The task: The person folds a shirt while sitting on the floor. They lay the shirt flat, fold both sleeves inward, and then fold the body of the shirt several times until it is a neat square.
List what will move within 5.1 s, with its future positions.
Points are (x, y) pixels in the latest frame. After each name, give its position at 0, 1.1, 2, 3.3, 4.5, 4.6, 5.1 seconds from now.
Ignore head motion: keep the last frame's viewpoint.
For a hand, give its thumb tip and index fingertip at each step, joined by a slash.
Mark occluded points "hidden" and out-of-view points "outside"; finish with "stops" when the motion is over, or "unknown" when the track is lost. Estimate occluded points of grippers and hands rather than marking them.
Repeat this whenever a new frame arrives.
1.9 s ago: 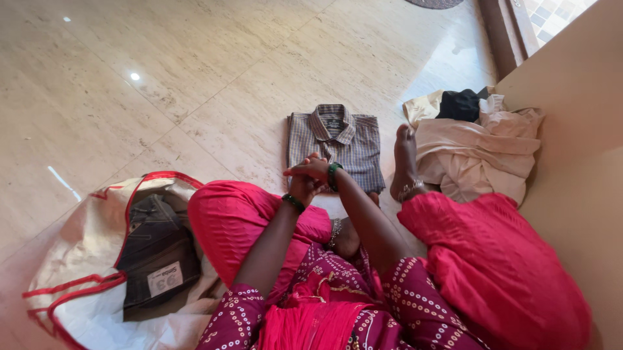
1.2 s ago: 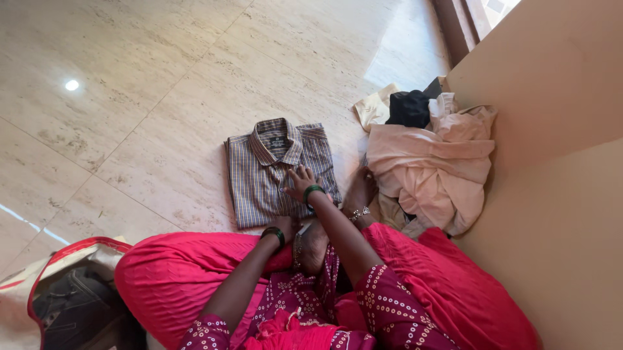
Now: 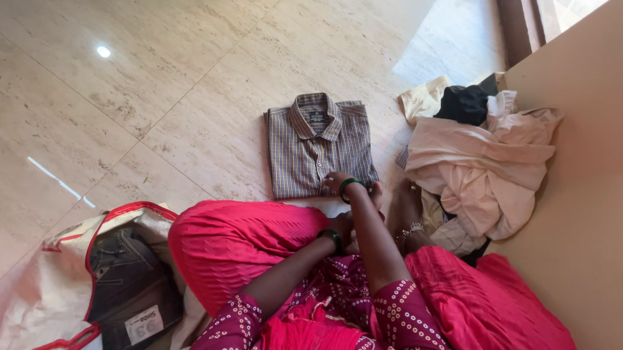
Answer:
folded plaid collared shirt: (320, 150) (320, 150) (320, 150) (320, 150) (320, 150) (326, 166) (325, 167)
left hand: (358, 235)/(358, 225) (335, 208)/(334, 206) (327, 188)/(327, 165) (190, 178)/(169, 167) (316, 239)/(311, 195) stops
right hand: (323, 182)/(326, 178) (331, 182)/(342, 167) (354, 186)/(370, 171) (358, 198)/(370, 184) (343, 168)/(350, 164) (341, 154)/(349, 156) (329, 147)/(336, 137)

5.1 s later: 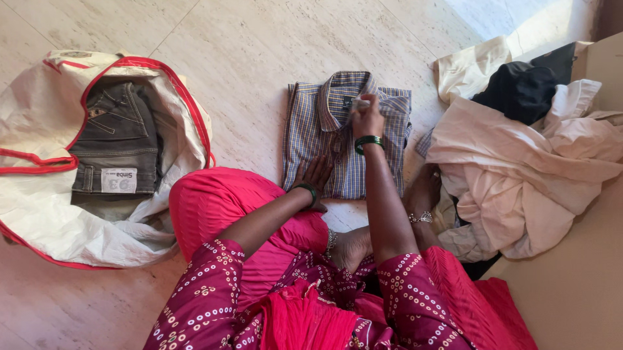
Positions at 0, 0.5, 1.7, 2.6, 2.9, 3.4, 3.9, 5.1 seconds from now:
left hand: (326, 212)/(330, 164) (326, 211)/(331, 163) (343, 189)/(338, 162) (330, 155)/(321, 129) (316, 135)/(302, 111) (327, 154)/(317, 128) (341, 173)/(346, 150) (336, 161)/(333, 138)
right hand: (355, 113)/(365, 101) (369, 147)/(378, 130) (345, 153)/(359, 140) (340, 157)/(354, 136) (365, 142)/(390, 125) (361, 157)/(385, 146) (353, 152)/(363, 133) (352, 162)/(364, 147)

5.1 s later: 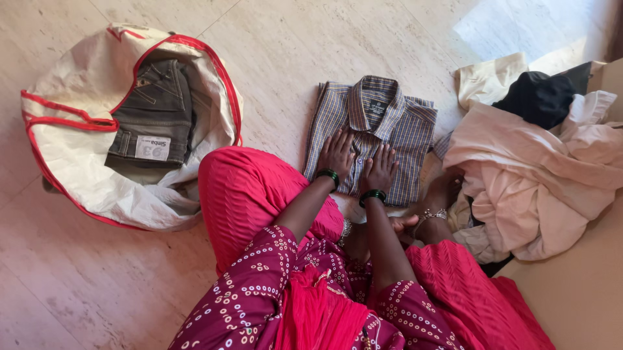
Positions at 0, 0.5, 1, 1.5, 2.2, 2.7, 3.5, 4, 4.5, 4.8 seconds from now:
left hand: (355, 156)/(354, 133) (337, 117)/(330, 88) (336, 129)/(322, 105) (361, 177)/(366, 149) (364, 185)/(364, 155) (366, 180)/(371, 154) (361, 189)/(362, 160) (363, 189)/(364, 159) stops
right hand: (371, 158)/(383, 145) (366, 156)/(376, 142) (364, 154)/(376, 139) (370, 156)/(379, 142) (406, 150)/(432, 147) (381, 156)/(404, 145) (380, 121)/(404, 111) (385, 103)/(412, 91) (347, 112)/(364, 93) (349, 110)/(365, 92)

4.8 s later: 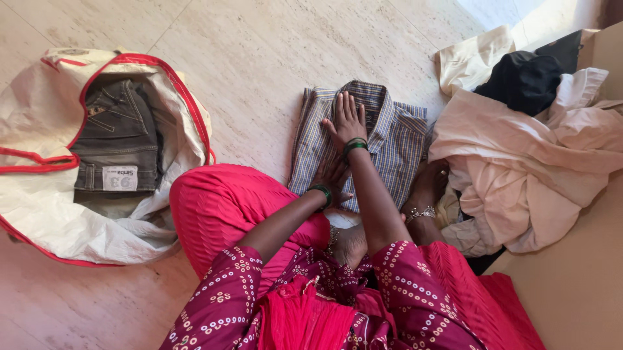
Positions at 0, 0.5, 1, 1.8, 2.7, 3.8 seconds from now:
folded plaid collared shirt: (358, 148) (358, 148) (362, 154) (355, 146) (341, 134) (341, 134)
left hand: (352, 195)/(350, 163) (354, 196)/(353, 163) (355, 196)/(356, 164) (359, 193)/(368, 169) (306, 124)/(288, 102) (348, 178)/(346, 151)
right hand: (324, 116)/(339, 93) (412, 134)/(433, 121) (422, 128)/(430, 121) (416, 113)/(430, 98) (365, 129)/(390, 113) (346, 153)/(361, 137)

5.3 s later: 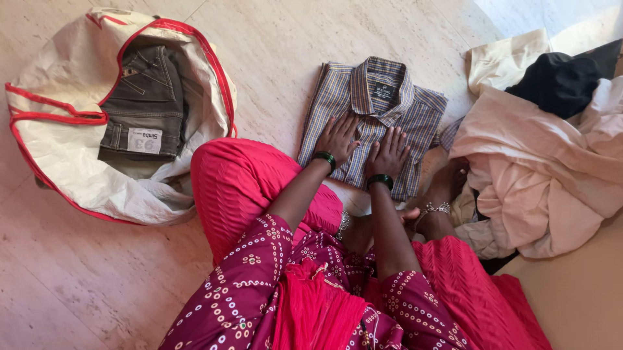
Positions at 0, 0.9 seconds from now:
left hand: (359, 142)/(356, 117) (327, 103)/(314, 73)

